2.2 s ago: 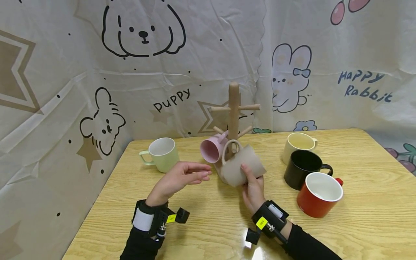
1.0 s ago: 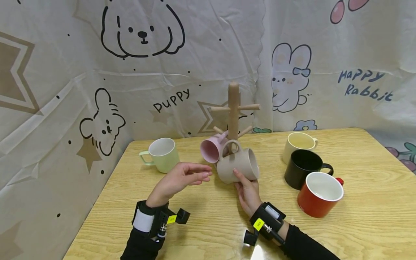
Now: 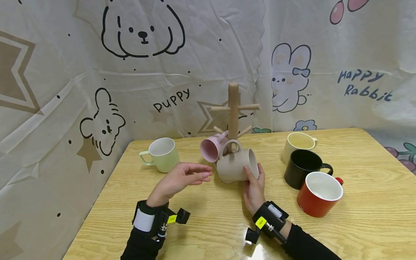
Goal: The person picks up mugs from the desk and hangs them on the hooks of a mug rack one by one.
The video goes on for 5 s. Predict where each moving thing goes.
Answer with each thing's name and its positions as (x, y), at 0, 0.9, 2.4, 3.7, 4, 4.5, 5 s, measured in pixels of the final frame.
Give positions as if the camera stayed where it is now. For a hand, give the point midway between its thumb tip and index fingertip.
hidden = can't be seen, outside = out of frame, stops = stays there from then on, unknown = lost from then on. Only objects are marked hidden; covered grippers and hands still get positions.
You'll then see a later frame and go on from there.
left hand: (206, 170) (195, 165) (175, 164) (178, 171) (180, 173) stops
right hand: (245, 161) (296, 133) (291, 133) (257, 103) (235, 88) (221, 95) (223, 97)

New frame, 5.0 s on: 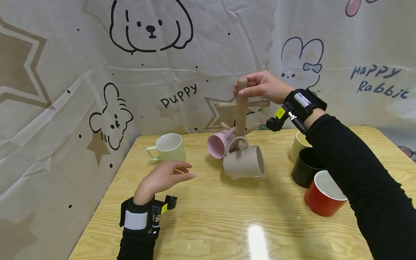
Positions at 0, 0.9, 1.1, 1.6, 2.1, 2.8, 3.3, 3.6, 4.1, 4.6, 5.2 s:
beige mug: (244, 162) (229, 157) (226, 156) (222, 154) (220, 148) stops
pink mug: (220, 144) (254, 138) (256, 141) (258, 143) stops
right hand: (231, 93) (237, 92) (237, 95) (239, 92) (237, 91) (235, 86) (299, 81) (324, 110) (332, 126) (309, 142) (308, 145)

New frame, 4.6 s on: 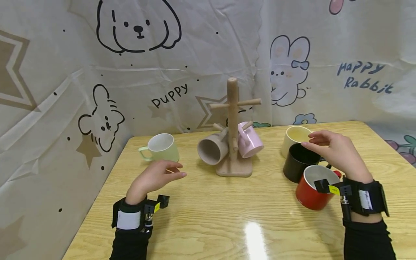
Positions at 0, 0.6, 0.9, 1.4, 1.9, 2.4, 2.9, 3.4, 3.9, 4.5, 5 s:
light green ribbed mug: (163, 148) (163, 148) (163, 148) (163, 148) (163, 148) (163, 151) (166, 151) (166, 150) (174, 149) (205, 155) (227, 164)
left hand: (181, 169) (180, 169) (176, 168) (150, 156) (131, 144) (143, 149) (148, 152) (145, 147) (150, 146) (177, 151) (197, 156)
right hand: (297, 139) (296, 141) (296, 142) (294, 145) (291, 148) (288, 150) (286, 151) stops

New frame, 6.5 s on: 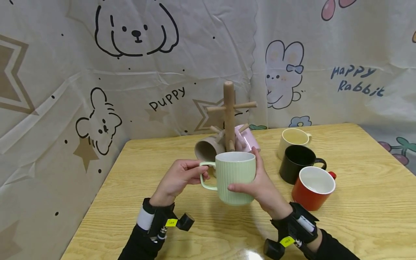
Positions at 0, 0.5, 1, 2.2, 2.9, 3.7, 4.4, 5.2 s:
light green ribbed mug: (235, 178) (236, 177) (241, 175) (243, 170) (240, 165) (234, 165) (229, 167) (229, 167)
left hand: (205, 168) (205, 167) (201, 165) (194, 162) (196, 164) (196, 163) (191, 161) (166, 149)
right hand: (236, 161) (227, 168) (228, 169) (241, 164) (237, 160) (234, 163) (263, 155) (258, 151)

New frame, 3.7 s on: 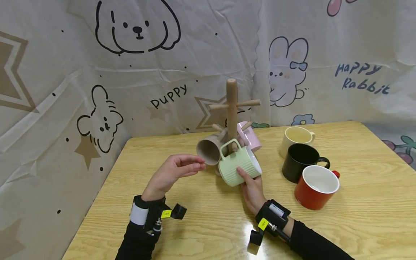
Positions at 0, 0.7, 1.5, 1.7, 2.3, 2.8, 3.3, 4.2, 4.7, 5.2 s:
red mug with white interior: (317, 187) (317, 187) (317, 187) (317, 187) (317, 187) (317, 187) (317, 187) (316, 190) (296, 181) (244, 178)
left hand: (198, 162) (193, 159) (168, 148) (171, 150) (173, 153) (174, 155) (176, 157) unknown
right hand: (236, 162) (265, 154) (261, 150) (269, 148) (315, 146) (333, 172) (322, 177) (327, 173) (313, 163) (268, 160)

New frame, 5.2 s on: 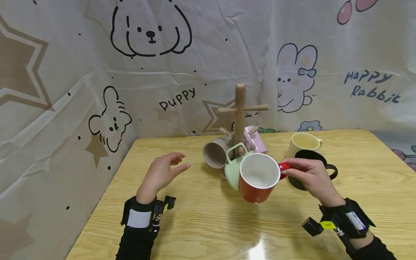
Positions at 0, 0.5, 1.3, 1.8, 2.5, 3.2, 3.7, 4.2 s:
red mug with white interior: (259, 178) (230, 166) (227, 178) (223, 179) (222, 178) (206, 147) (204, 132) (212, 131)
left hand: (183, 159) (184, 160) (193, 159) (219, 164) (222, 168) (200, 136) (196, 120) (205, 120)
right hand: (275, 164) (251, 155) (244, 165) (242, 164) (240, 164) (267, 143) (265, 144) (264, 146)

